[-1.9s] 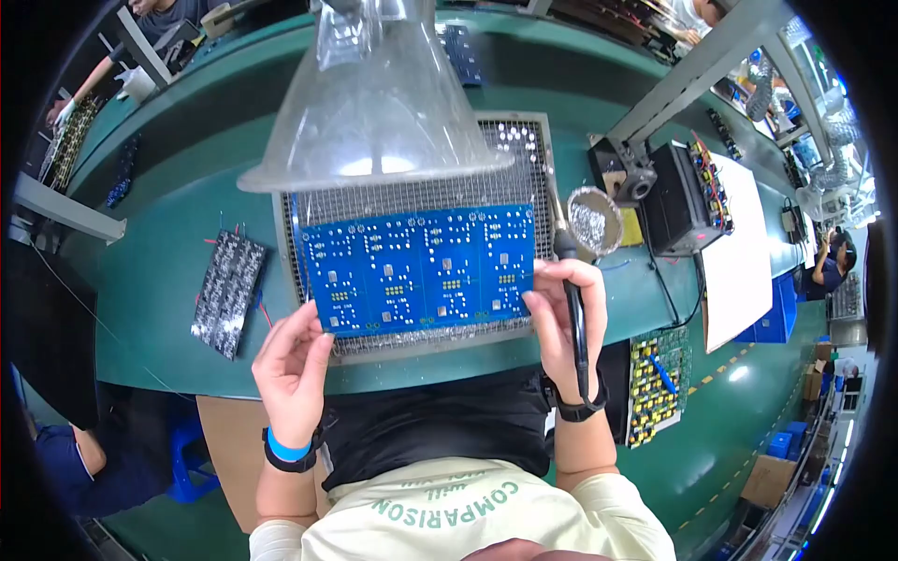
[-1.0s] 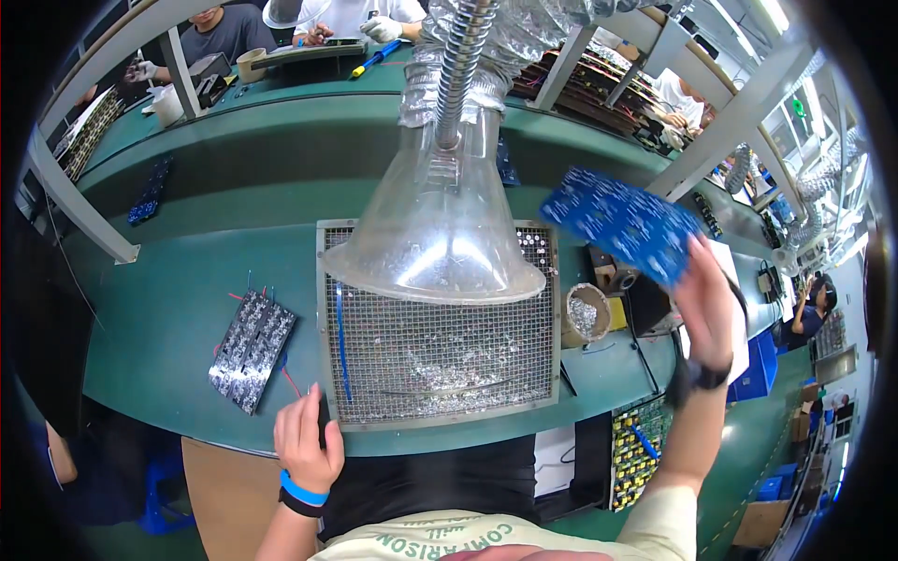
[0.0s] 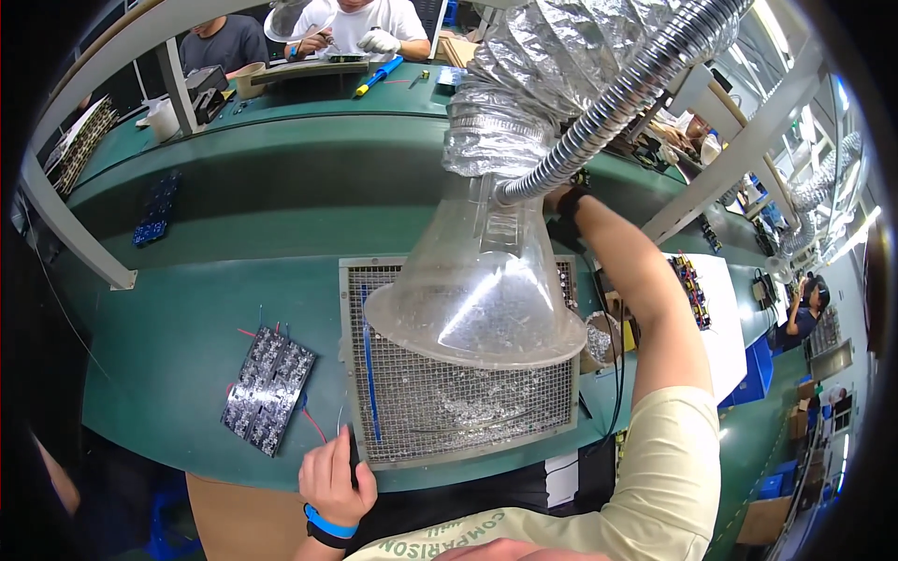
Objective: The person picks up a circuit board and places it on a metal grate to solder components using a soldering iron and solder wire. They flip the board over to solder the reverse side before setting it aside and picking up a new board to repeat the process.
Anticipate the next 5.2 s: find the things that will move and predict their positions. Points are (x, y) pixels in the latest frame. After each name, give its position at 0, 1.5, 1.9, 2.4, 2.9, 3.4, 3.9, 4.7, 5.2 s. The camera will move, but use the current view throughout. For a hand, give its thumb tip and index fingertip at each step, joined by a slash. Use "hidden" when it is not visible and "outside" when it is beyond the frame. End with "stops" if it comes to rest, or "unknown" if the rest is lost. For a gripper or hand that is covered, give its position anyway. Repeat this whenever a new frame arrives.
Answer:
blue circuit board: hidden (470, 388) (457, 383) (411, 426) (484, 487) (484, 379) (463, 384) stops
black-handled soldering iron: hidden (582, 350) (570, 366) (593, 409) (537, 405) (596, 372) (568, 372) (601, 375) (599, 369)
thin silver solder wire: hidden (352, 418) hidden hidden hidden hidden (374, 363) (532, 444) (517, 391)
left hand: (357, 462)/(341, 430) (375, 464)/(358, 431) (383, 443)/(360, 408) (345, 469)/(313, 417) (430, 470)/(438, 435) (391, 421)/(371, 377) (375, 428)/(372, 387) (482, 466)/(500, 455) (464, 438)/(486, 415)
right hand: (511, 184)/(540, 175) (536, 410)/(563, 387) (525, 410)/(555, 396) (536, 456)/(569, 441) (525, 443)/(527, 424) (573, 393)/(581, 381) (539, 399)/(550, 388) (573, 411)/(597, 392) (582, 393)/(598, 380)

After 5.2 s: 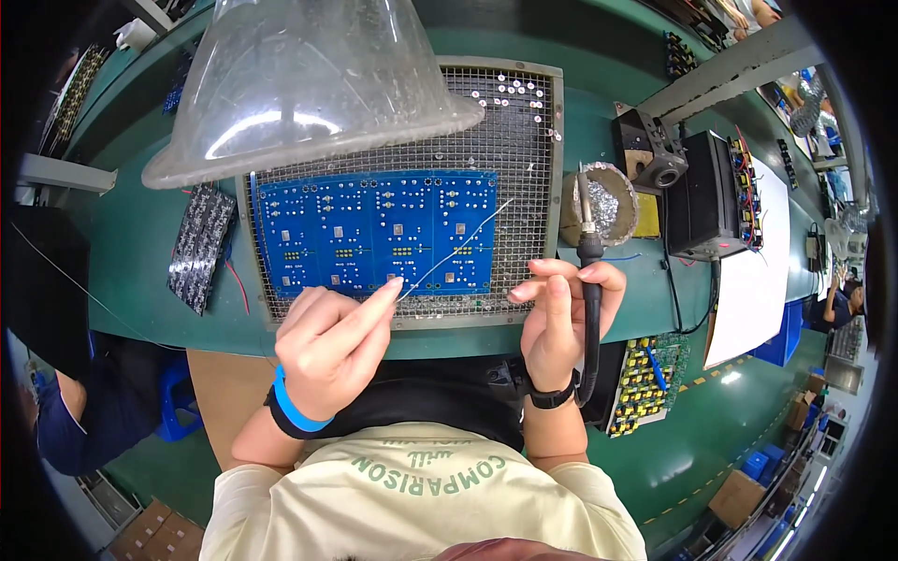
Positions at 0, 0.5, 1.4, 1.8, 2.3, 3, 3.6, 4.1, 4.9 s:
thin silver solder wire: (452, 252) (434, 267) (361, 259) (390, 253) (359, 249) (366, 261) (366, 290) (344, 261) (315, 241)
left hand: (374, 306)/(390, 278) (361, 323)/(377, 297) (301, 328)/(308, 300) (318, 318)/(330, 286) (308, 326)/(312, 295) (313, 344)/(319, 316) (303, 353)/(313, 333) (287, 334)/(290, 312) (271, 315)/(270, 293)

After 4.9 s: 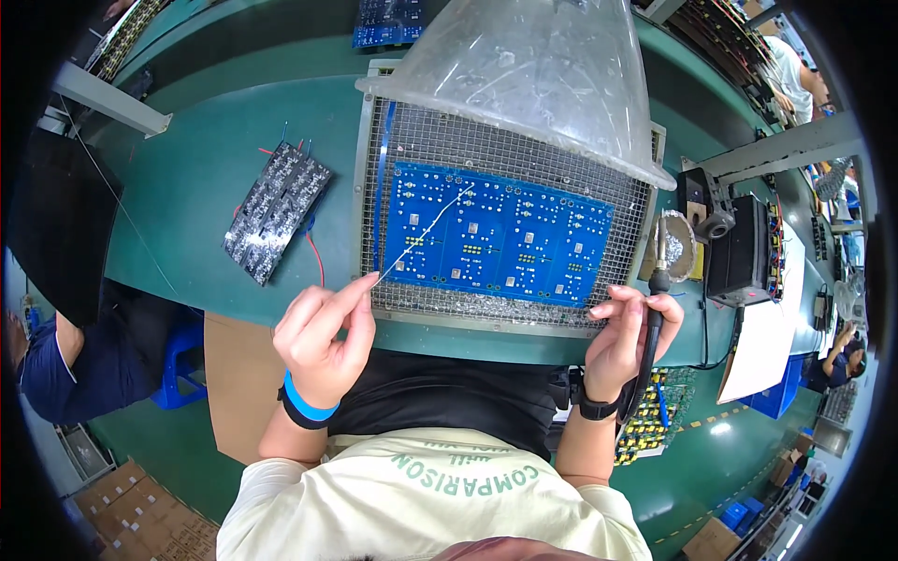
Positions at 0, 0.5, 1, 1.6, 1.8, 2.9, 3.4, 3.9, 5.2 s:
thin silver solder wire: (425, 231) (423, 231) (442, 250) (446, 283) (451, 292) (415, 228) (380, 241) (428, 266) (380, 285)
left hand: (357, 299)/(368, 275) (361, 306)/(372, 282) (376, 318)/(388, 293) (375, 342)/(390, 327) (377, 345)/(394, 334) (351, 293)/(359, 271) (330, 315)/(337, 295) (355, 324)/(366, 305) (320, 344)/(328, 327)

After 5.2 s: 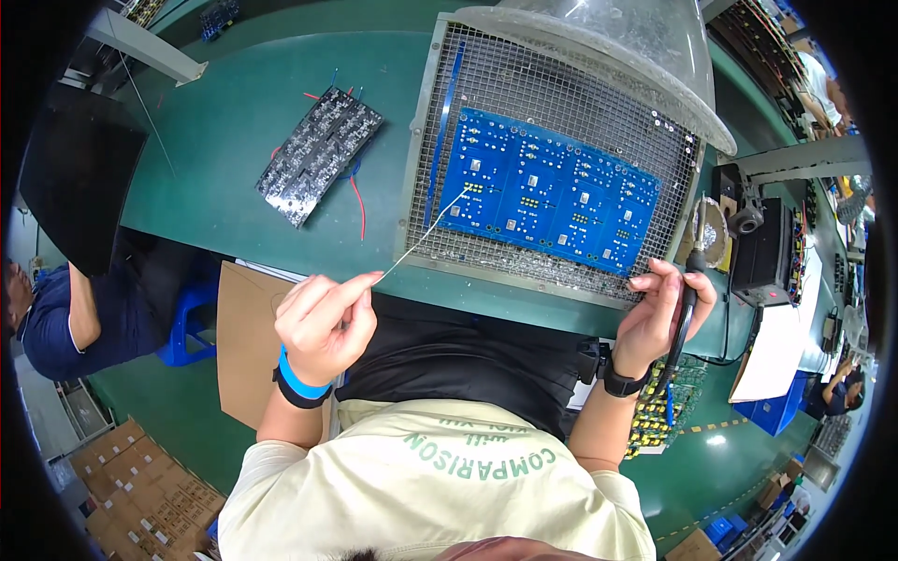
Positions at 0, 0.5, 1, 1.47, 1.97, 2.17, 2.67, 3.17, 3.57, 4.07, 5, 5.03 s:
blue circuit board: (550, 191) (550, 191) (550, 191) (550, 191) (550, 191) (550, 191) (550, 191) (550, 191) (550, 191) (549, 188) (517, 207) (524, 208)
black-handled soldering iron: (695, 261) (696, 261) (695, 261) (696, 261) (694, 260) (694, 260) (693, 260) (694, 261) (694, 260) (686, 223) (696, 249) (699, 253)
thin silver solder wire: (425, 234) (420, 240) (436, 258) (455, 261) (464, 248) (472, 266) (494, 260) (516, 270) (535, 298) (495, 234) (391, 95) (391, 94)
left hand: (354, 292)/(367, 272) (348, 299)/(364, 280) (359, 309)/(378, 291) (373, 313)/(394, 295) (382, 301)/(400, 283) (387, 304)/(408, 291) (404, 302)/(431, 286) (425, 303)/(454, 291) (449, 314)/(481, 303) (397, 253)/(395, 202) (403, 251)/(395, 193) (401, 253)/(394, 194)
right hand: (676, 277)/(689, 270) (676, 277)/(688, 269) (676, 277)/(689, 269) (674, 278)/(688, 270) (671, 278)/(686, 270) (672, 275)/(687, 269) (671, 276)/(686, 270) (670, 277)/(684, 272) (672, 278)/(682, 270) (645, 248)/(661, 234) (640, 293)/(690, 233) (644, 298)/(691, 237)

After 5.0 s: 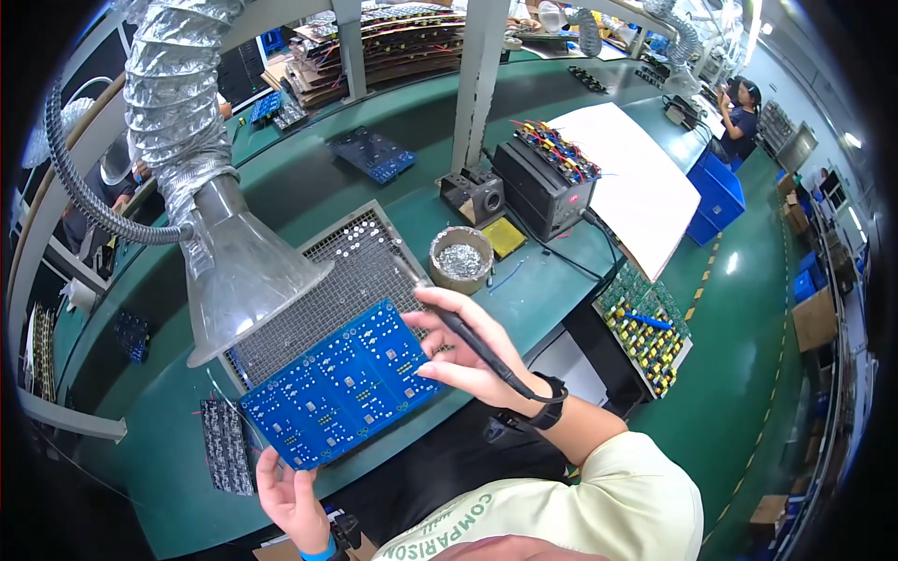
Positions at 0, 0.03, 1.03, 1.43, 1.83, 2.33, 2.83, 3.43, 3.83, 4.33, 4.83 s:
blue circuit board: (341, 384) (344, 382) (521, 235) (336, 127) (340, 161) stops
blue circuit board: (132, 334) (132, 334) (132, 334) (132, 334) (132, 334) (132, 334) (147, 299) (156, 315) (160, 434) (314, 413) (335, 365)
black-handled soldering iron: (431, 299) (434, 299) (412, 143) (406, 99) (370, 159) (484, 290) (469, 304) (461, 307) (469, 302) (464, 296) (463, 298)
thin silver solder wire: (222, 393) (221, 393) hidden hidden hidden (55, 376) (70, 400) (89, 426) (102, 441) (201, 358) (190, 359)
left hand: (304, 467)/(273, 440) (303, 469)/(273, 441) (319, 473)/(305, 451) (299, 469)/(283, 455) (302, 468)/(279, 452) (101, 389)/(72, 370) (181, 275)/(155, 297) (158, 325)/(156, 338) (202, 506)/(124, 469) (311, 494)/(239, 408) (311, 442)/(243, 379)
right hand: (425, 368)/(416, 296) (429, 368)/(419, 297) (635, 219)/(599, 205) (367, 118)/(363, 100) (366, 187)/(348, 155) (488, 315)/(481, 316) (462, 337)/(461, 330) (452, 340)/(450, 334) (462, 335)/(462, 328) (459, 329)/(459, 323) (452, 336)/(452, 326)

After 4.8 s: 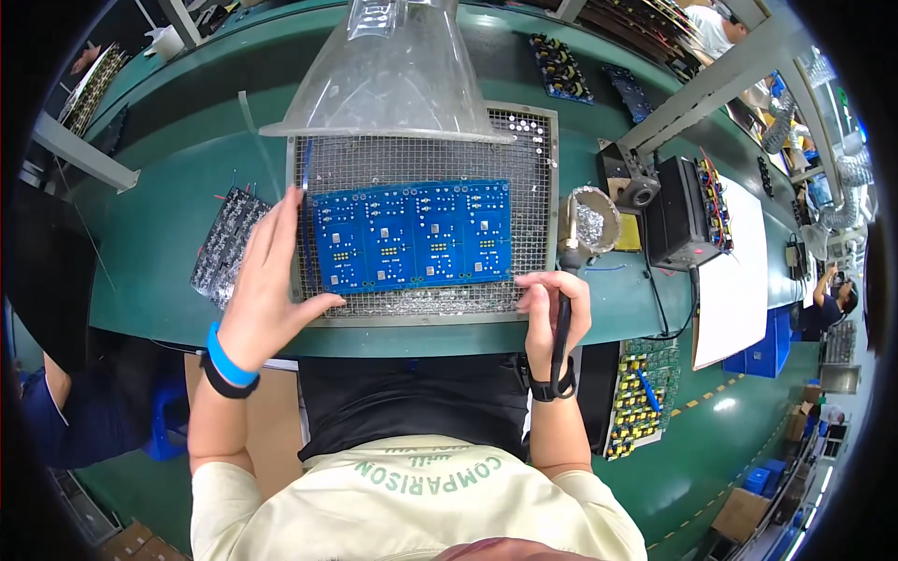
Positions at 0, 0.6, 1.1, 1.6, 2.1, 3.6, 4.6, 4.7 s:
black-handled soldering iron: (570, 259) (559, 268) (556, 272) (572, 261) stops
thin silver solder wire: (257, 137) (380, 246) (484, 334) (459, 240) (453, 233) (388, 252) (431, 265) (421, 255)
left hand: (326, 295)/(305, 189) (313, 291)/(305, 250) (431, 365)/(441, 368) (389, 282)/(398, 270) (398, 283)/(407, 268) (340, 312)/(345, 296) (369, 314)/(380, 298) (365, 312)/(373, 295)
right hand: (534, 285)/(542, 276) (520, 295)/(531, 285) (517, 316)/(553, 307) (536, 289)/(560, 287) stops

